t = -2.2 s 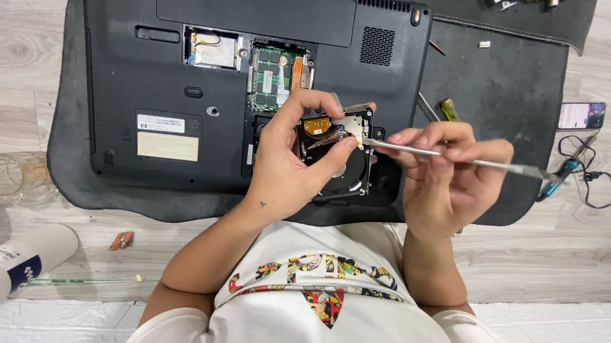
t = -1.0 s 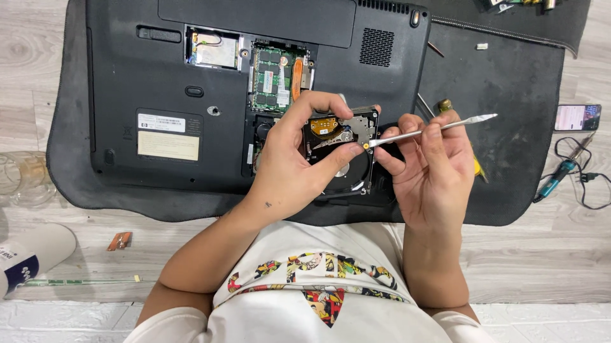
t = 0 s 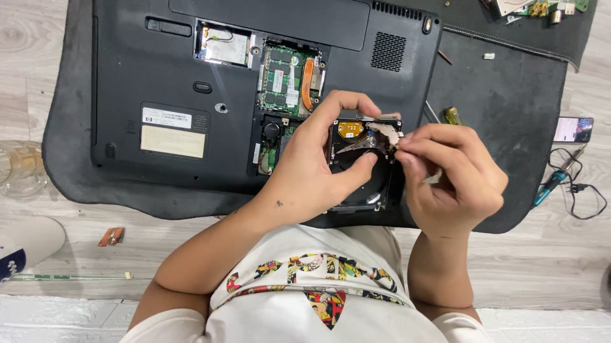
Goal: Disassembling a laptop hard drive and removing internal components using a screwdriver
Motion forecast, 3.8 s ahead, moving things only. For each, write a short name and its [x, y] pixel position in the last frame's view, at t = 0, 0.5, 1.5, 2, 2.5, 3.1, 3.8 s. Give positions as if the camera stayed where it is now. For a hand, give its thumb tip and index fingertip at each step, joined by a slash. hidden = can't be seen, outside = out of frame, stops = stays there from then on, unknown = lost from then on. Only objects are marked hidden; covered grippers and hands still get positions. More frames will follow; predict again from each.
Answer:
opened laptop hard drive: [361, 164] [367, 174] [371, 184] [372, 180] [376, 177] [373, 176] [369, 167]
flat metal pry tool: [434, 177] [472, 150] [500, 166] [532, 189] [486, 213] [446, 234] [605, 267]
silver magnet plate: [387, 134] [401, 132] [410, 149] [441, 154] [438, 164] [398, 148] [463, 155]
left hand: [367, 154]/[374, 116] [368, 176]/[376, 117] [369, 175]/[384, 137] [370, 172]/[383, 132] [378, 170]/[384, 126] [373, 163]/[379, 120] [369, 154]/[378, 112]
right hand: [406, 143]/[407, 144] [428, 126]/[428, 133] [438, 146]/[433, 154] [478, 160]/[473, 161] [457, 181]/[448, 175] [392, 171]/[400, 167] [483, 156]/[472, 153]

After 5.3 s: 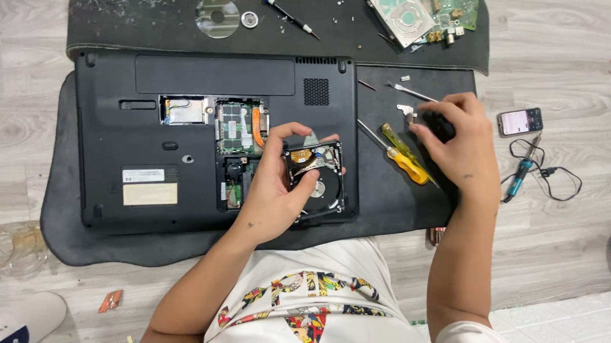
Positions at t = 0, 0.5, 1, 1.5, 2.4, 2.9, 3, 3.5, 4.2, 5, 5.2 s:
opened laptop hard drive: [316, 181] [314, 183] [315, 179] [314, 181] [309, 186] [308, 184] [312, 185] [312, 186] [316, 191] [314, 199] [315, 201]
flat metal pry tool: [427, 98] [416, 98] [416, 98] [416, 98] [424, 100] [443, 152] [424, 164] [408, 167] [405, 160] [384, 147] [386, 148]
silver magnet plate: [407, 112] [403, 111] [317, 157] [317, 161] [317, 161] [317, 161] [317, 161] [317, 161] [317, 161] [326, 188] [327, 189]
left hand: [316, 172]/[310, 138] [315, 174]/[309, 138] [313, 174]/[309, 136] [314, 174]/[308, 135] [321, 168]/[306, 156] [320, 166]/[306, 154] [320, 167]/[308, 154] [320, 168]/[309, 153] [328, 182]/[323, 166] [335, 192]/[332, 185] [335, 195]/[334, 188]
right hand: [413, 125]/[419, 108] [414, 118]/[417, 116] [332, 159]/[338, 159] [350, 151]/[353, 140] [428, 108]/[425, 86] [437, 146]/[468, 147] [418, 163]/[458, 164] [398, 167]/[429, 171] [400, 164]/[428, 163] [388, 146]/[403, 136] [390, 149]/[404, 139]

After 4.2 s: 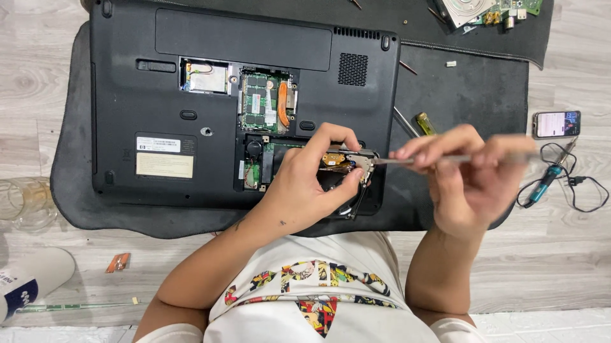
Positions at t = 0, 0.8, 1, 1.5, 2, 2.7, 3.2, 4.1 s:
flat metal pry tool: [458, 158] [425, 138] [427, 140] [417, 140] [458, 157] [421, 171] [499, 149] [426, 192]
silver magnet plate: [362, 165] [363, 181] [364, 183] [366, 186] [363, 182] [374, 168] [454, 130] [456, 114]
left hand: [357, 172]/[354, 154] [364, 185]/[362, 176] [363, 187]/[364, 180] [363, 188]/[366, 183] [362, 182]/[360, 180] [342, 171]/[356, 156] [352, 167]/[349, 150] [357, 171]/[353, 152]
right hand: [445, 161]/[481, 163] [426, 138]/[444, 128] [428, 141]/[445, 131] [419, 139]/[430, 127] [431, 169]/[423, 168] [375, 171]/[381, 175] [471, 135]/[464, 129] [406, 172]/[393, 167]

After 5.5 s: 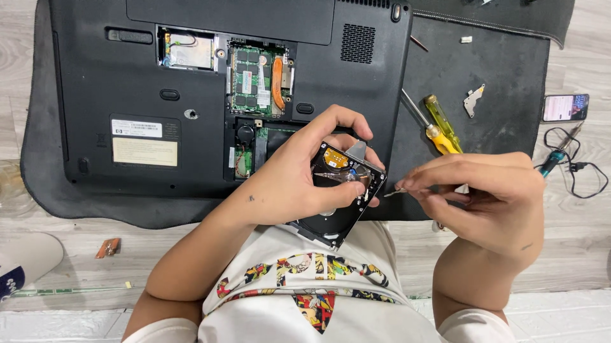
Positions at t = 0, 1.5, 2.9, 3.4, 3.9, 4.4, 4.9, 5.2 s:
opened laptop hard drive: [339, 193] [319, 196] [319, 195] [318, 194] [319, 198] [321, 199] [321, 195] [322, 193]
flat metal pry tool: [425, 189] [396, 204] [396, 214] [392, 221] [396, 221] [397, 225] [383, 209] [375, 200]
left hand: [364, 185]/[364, 145] [345, 210]/[373, 147] [347, 207]/[373, 144] [343, 208]/[373, 141] [340, 214]/[375, 146] [337, 219]/[378, 146] [337, 213]/[376, 141] [338, 199]/[369, 126]
right hand: [420, 184]/[414, 190] [382, 201]/[371, 204] [390, 203]/[374, 205] [388, 199]/[367, 202] [393, 195]/[371, 203] [398, 197]/[372, 208] [375, 211]/[363, 194] [378, 193]/[360, 191]

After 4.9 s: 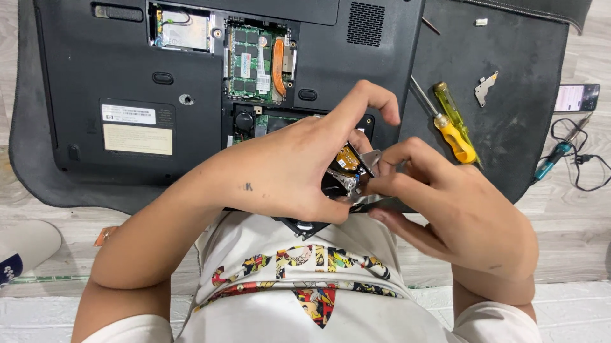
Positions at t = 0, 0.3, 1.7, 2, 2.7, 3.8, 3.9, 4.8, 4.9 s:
opened laptop hard drive: [326, 189] [326, 186] [323, 195] [331, 187] [345, 182] [337, 189] [338, 193] [341, 211] [342, 212]
flat metal pry tool: [390, 203] [382, 194] [376, 199] [434, 201] [425, 176] [470, 195] [475, 197] [480, 200] [480, 203]
small thin metal latch: hidden hidden hidden hidden [379, 165] [456, 72] stops
left hand: [342, 208]/[385, 131] [344, 192]/[379, 115] [353, 195]/[371, 131] [337, 176]/[362, 113] [338, 176]/[348, 131] [346, 188]/[353, 123] [345, 194]/[362, 126] [361, 228]/[337, 114] [362, 231]/[339, 115]
right hand: [381, 205]/[368, 187] [384, 187]/[366, 184] [373, 200]/[368, 198] [378, 204]/[393, 180] [384, 174]/[388, 179] [445, 151]/[443, 147] [426, 180]/[425, 170] [516, 218]/[491, 197] [516, 224]/[488, 204]

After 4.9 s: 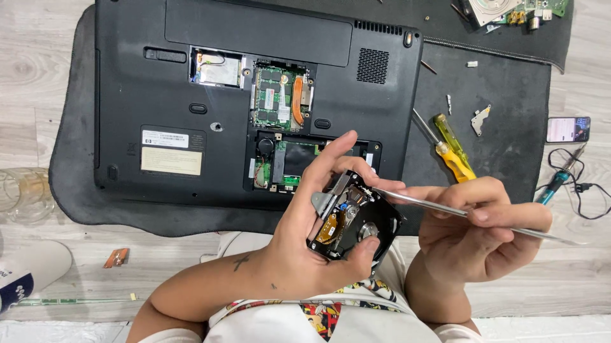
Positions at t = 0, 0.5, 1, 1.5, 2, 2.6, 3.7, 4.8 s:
opened laptop hard drive: [355, 222] [355, 222] [354, 222] [353, 220] [351, 221] [331, 203] outside [345, 185]
flat metal pry tool: [477, 216] [467, 214] [464, 209] [464, 211] [513, 232] [524, 235] [514, 215] [401, 207]
left hand: [374, 239]/[351, 139] [376, 237]/[355, 140] [377, 235]/[354, 141] [374, 236]/[354, 139] [368, 227]/[363, 144] [347, 201]/[376, 134] outside [355, 179]/[370, 124]
right hand: [509, 234]/[485, 217] [500, 233]/[475, 216] [507, 224]/[482, 209] [501, 225]/[475, 213] [577, 252]/[531, 238] [589, 257]/[542, 242] [569, 232]/[527, 219] [385, 190]/[379, 168]

